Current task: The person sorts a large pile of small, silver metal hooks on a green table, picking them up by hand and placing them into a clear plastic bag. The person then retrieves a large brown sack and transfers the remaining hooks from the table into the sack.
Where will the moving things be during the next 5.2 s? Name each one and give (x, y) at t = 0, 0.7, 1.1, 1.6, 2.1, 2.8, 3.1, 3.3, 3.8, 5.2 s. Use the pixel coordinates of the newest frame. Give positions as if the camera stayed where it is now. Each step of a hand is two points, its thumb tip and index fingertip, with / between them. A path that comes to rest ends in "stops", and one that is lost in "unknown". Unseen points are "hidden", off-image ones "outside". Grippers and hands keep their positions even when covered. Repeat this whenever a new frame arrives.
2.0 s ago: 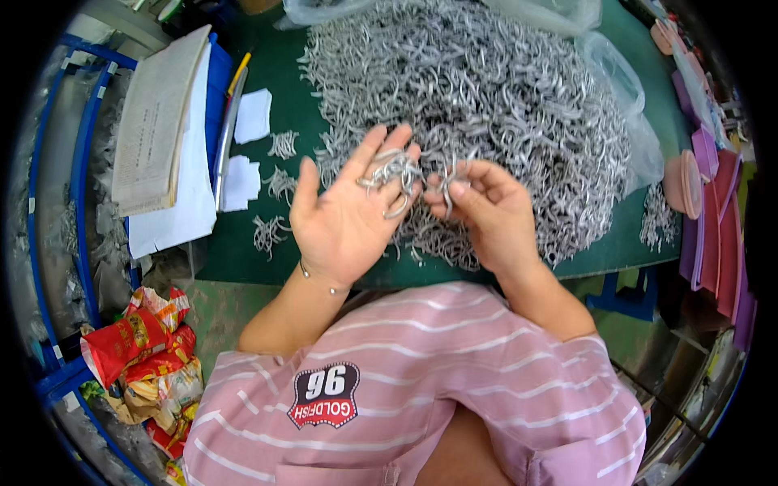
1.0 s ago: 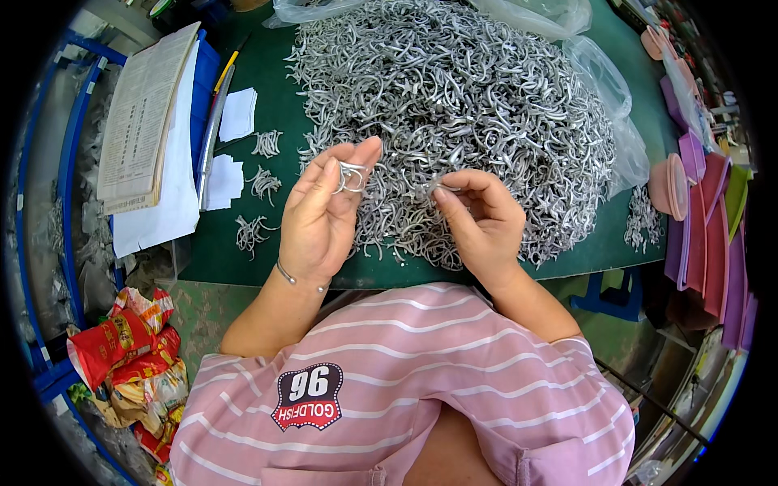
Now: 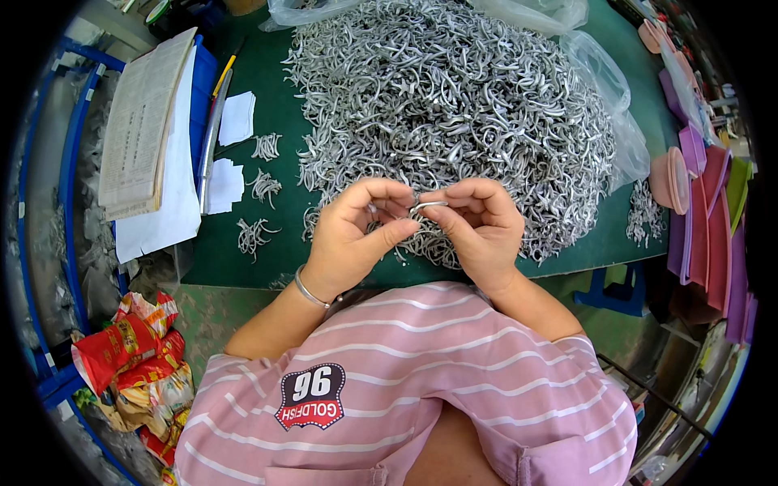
curved silver metal hook: (427, 205) (422, 213) (420, 217) (419, 222) (413, 223) (401, 197) (389, 198) (401, 200) (403, 207) hidden
left hand: (407, 223)/(406, 194) (402, 225)/(402, 214) (405, 225)/(405, 216) (399, 221)/(401, 210) (402, 219)/(404, 207) (384, 205)/(388, 192) (380, 208)/(381, 193) (387, 208)/(382, 181) (391, 213)/(384, 187) (341, 204)/(340, 182)
right hand: (433, 210)/(449, 187) (425, 219)/(438, 191) (423, 222)/(423, 210) (420, 225)/(418, 221) (415, 233)/(420, 224) (435, 182)/(431, 167) (436, 190)/(436, 180) (428, 205)/(426, 190) (420, 218)/(422, 207) (431, 236)/(425, 227)

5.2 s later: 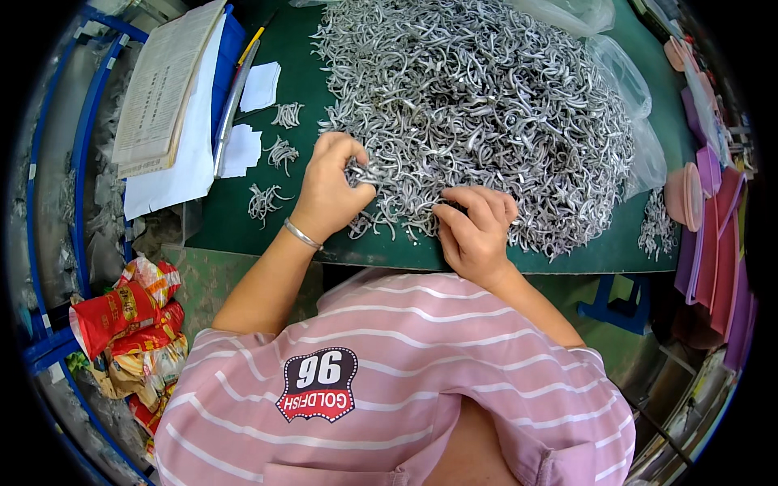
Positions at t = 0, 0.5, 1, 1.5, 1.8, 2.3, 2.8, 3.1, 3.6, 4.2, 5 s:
silver star-shaped metal piece: hidden hidden hidden (434, 191) (443, 197) (422, 185) (427, 184) (434, 186) (421, 185) (384, 160) (386, 157)
left hand: (358, 179)/(359, 156) (362, 164)/(380, 123) (363, 158)/(374, 122) (393, 175)/(413, 151) (390, 174)/(401, 160) (382, 164)/(421, 168) (402, 182)/(426, 171) (401, 177)/(430, 171) (404, 175)/(429, 170) (371, 149)/(387, 128) (359, 142)/(390, 118)
right hand: (446, 219)/(441, 208) (431, 188)/(421, 171) (438, 175)/(437, 164) (453, 184)/(443, 179) (451, 218)/(454, 205) (469, 190)/(471, 175) (445, 200)/(447, 185) (446, 201)/(449, 190) (458, 207)/(458, 192) (449, 219)/(445, 207) (449, 218)/(447, 210)

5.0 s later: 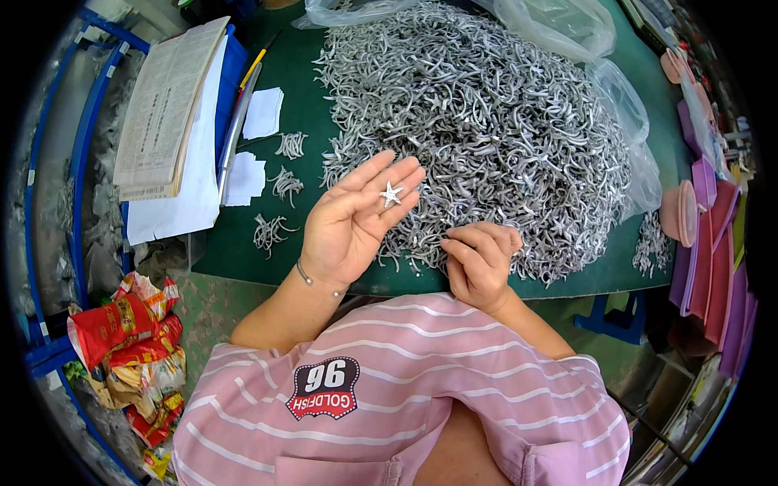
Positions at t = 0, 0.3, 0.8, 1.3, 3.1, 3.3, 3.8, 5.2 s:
silver star-shaped metal piece: (390, 194) (383, 194) (370, 194) hidden (377, 191) (389, 192) (375, 202) (386, 195)
left hand: (365, 180)/(394, 154) (345, 171)/(371, 164) (353, 154)/(390, 156) (435, 120)/(432, 99) (370, 182)/(378, 176) (375, 192)/(387, 176) (370, 205)/(382, 183) (374, 201)/(385, 177)
right hand: (450, 250)/(448, 244) (449, 251)/(447, 245) (449, 252)/(447, 245) (450, 252)/(446, 244) (448, 254)/(444, 249) (449, 254)/(445, 248) (449, 254)/(445, 248) (453, 224)/(461, 213)

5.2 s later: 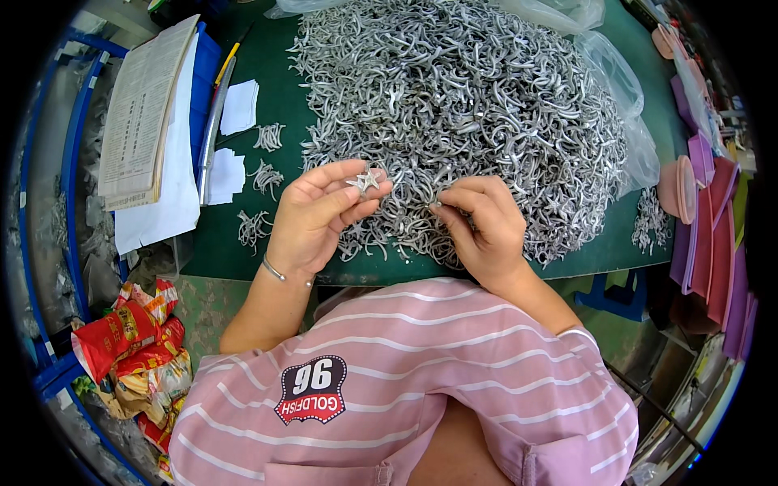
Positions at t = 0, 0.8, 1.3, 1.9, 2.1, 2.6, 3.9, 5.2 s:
small bunch of silver hooks: (266, 177) (266, 177) (266, 177) (266, 177) (266, 177) (275, 175) (370, 218) (383, 216)
left hand: (355, 188)/(365, 162) (362, 192)/(371, 171) (360, 193)/(368, 170) (349, 188)/(355, 176) (253, 190)/(256, 176) (279, 184)/(262, 155) (377, 228)/(377, 209) (378, 224)/(375, 206)
right hand: (440, 207)/(447, 196) (440, 211)/(451, 199) (458, 200)/(452, 180) (474, 213)/(467, 203) (485, 213)/(478, 205) (477, 222)/(470, 217) (388, 231)/(386, 211) (402, 224)/(401, 214)

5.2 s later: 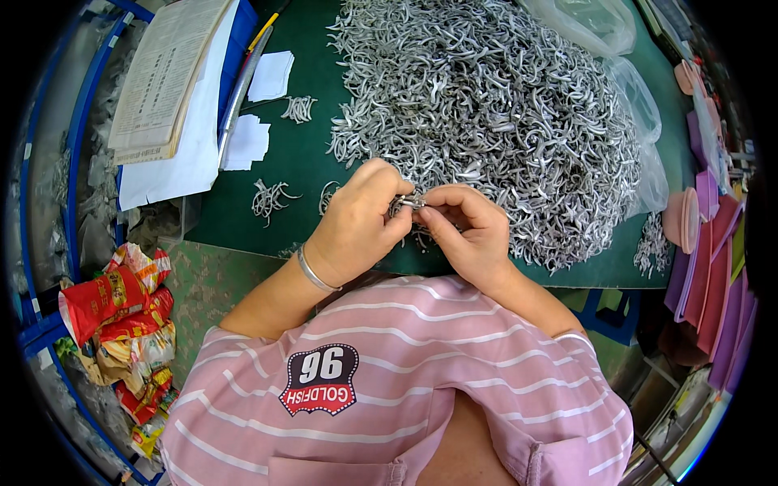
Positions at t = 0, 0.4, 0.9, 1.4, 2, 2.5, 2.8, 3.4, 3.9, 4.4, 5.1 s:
small bunch of silver hooks: (271, 199) (271, 199) (284, 188) (296, 178) hidden hidden hidden hidden hidden hidden hidden
small bunch of silver hooks: (298, 109) (298, 109) (298, 109) (298, 109) (312, 108) (363, 102) hidden hidden hidden hidden hidden
large clear plastic bag: (582, 22) (582, 22) (582, 22) (582, 22) (582, 22) (582, 22) (582, 22) outside (581, 40) (566, 47) (681, 28)
left hand: (403, 209)/(403, 190) (409, 200)/(414, 179) (300, 181)/(283, 162) (302, 179)/(297, 163) (307, 114)/(296, 99) (368, 118)/(369, 92) (422, 110)/(424, 91) (402, 93)/(398, 66) (462, 27)/(445, 9) (415, 60)/(423, 40) outside
right hand: (426, 212)/(426, 202) (433, 205)/(434, 193) (466, 198)/(463, 187) (459, 208)/(455, 198) (467, 212)/(464, 201) (508, 206)/(511, 195) (633, 86)/(635, 69) unknown

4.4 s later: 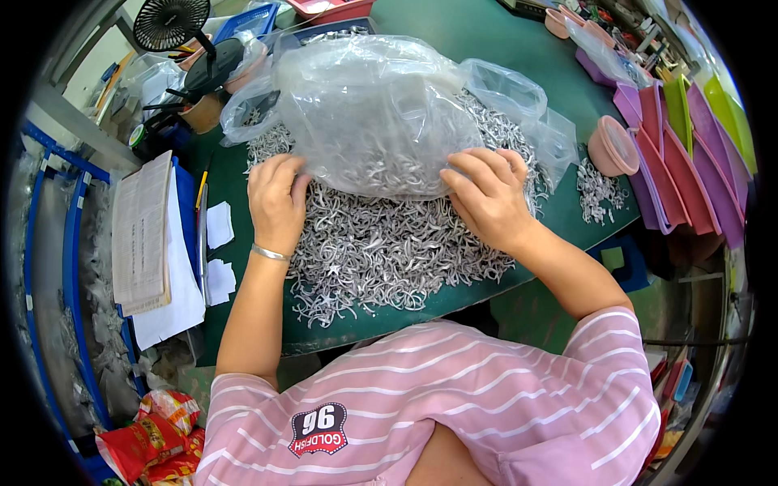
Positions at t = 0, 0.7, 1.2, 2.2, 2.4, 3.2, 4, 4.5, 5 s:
large clear plastic bag: (374, 118) (333, 92) (299, 76) outside (447, 19) (409, 25) (409, 25) (409, 25) hidden
bluish clear plastic bag: (250, 112) (250, 112) (250, 112) (250, 112) (269, 101) (310, 116) (295, 86) (310, 91) (302, 76)
left hand: (305, 179)/(301, 164) (241, 101)/(236, 97) (235, 74)/(234, 69) (254, 132)/(226, 140) (247, 124)/(242, 137) (255, 141)/(233, 124) (236, 147)/(267, 129) (239, 90)/(250, 83) (217, 70)/(220, 59)
right hand: (459, 193)/(451, 178) (465, 13)/(464, 4) (400, 7)/outside (503, 8)/(501, 15) (489, 40)/(494, 52) (329, 13)/(313, 63) (338, 24)/(313, 15) (367, 42)/(349, 31) (393, 34)/(387, 21)

